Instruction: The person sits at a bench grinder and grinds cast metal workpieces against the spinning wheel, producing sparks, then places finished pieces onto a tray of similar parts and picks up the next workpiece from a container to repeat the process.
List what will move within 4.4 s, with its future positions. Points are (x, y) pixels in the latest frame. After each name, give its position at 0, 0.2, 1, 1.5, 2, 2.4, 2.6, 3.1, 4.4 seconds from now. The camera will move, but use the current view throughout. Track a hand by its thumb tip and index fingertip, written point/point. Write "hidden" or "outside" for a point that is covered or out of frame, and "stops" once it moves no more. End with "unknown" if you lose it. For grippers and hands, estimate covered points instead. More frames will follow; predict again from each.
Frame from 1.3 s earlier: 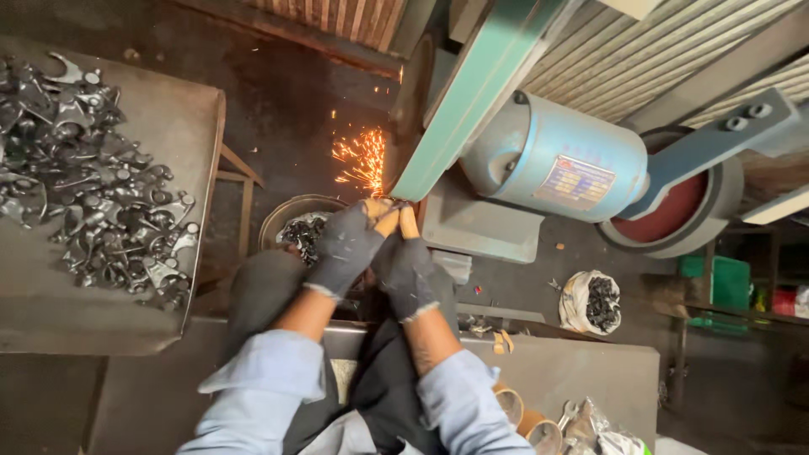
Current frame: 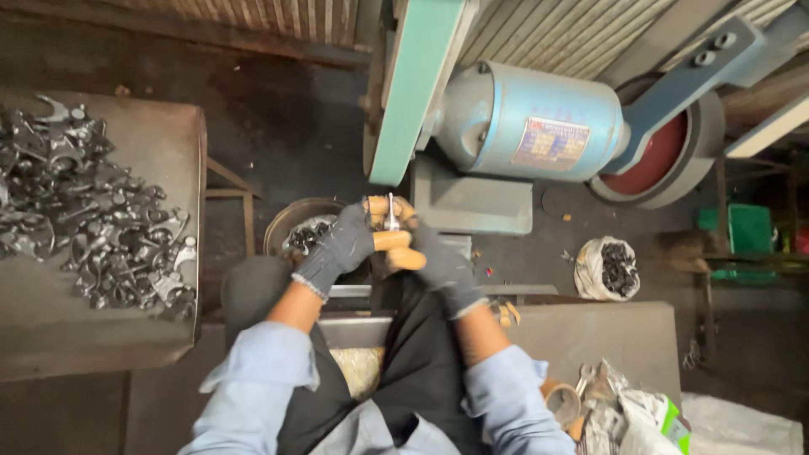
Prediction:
forked cast metal workpiece: (391, 215) (382, 209) (390, 218) (392, 226) (380, 200) (412, 194) (423, 187) hidden hidden
left hand: (395, 235)/(404, 223) (383, 210)/(395, 206) (391, 242)/(396, 231) (389, 221)/(400, 219) (371, 231)/(370, 223) (405, 213)/(415, 215) (412, 217)/(406, 208) (194, 226)/(190, 205) (356, 222)/(361, 213)
right hand: (392, 250)/(387, 209) (365, 224)/(369, 203) (389, 242)/(383, 216) (379, 242)/(385, 212) (385, 203)/(379, 198) (436, 192)/(422, 198) (434, 184)/(421, 190) (346, 311)/(342, 294) (377, 208)/(368, 208)

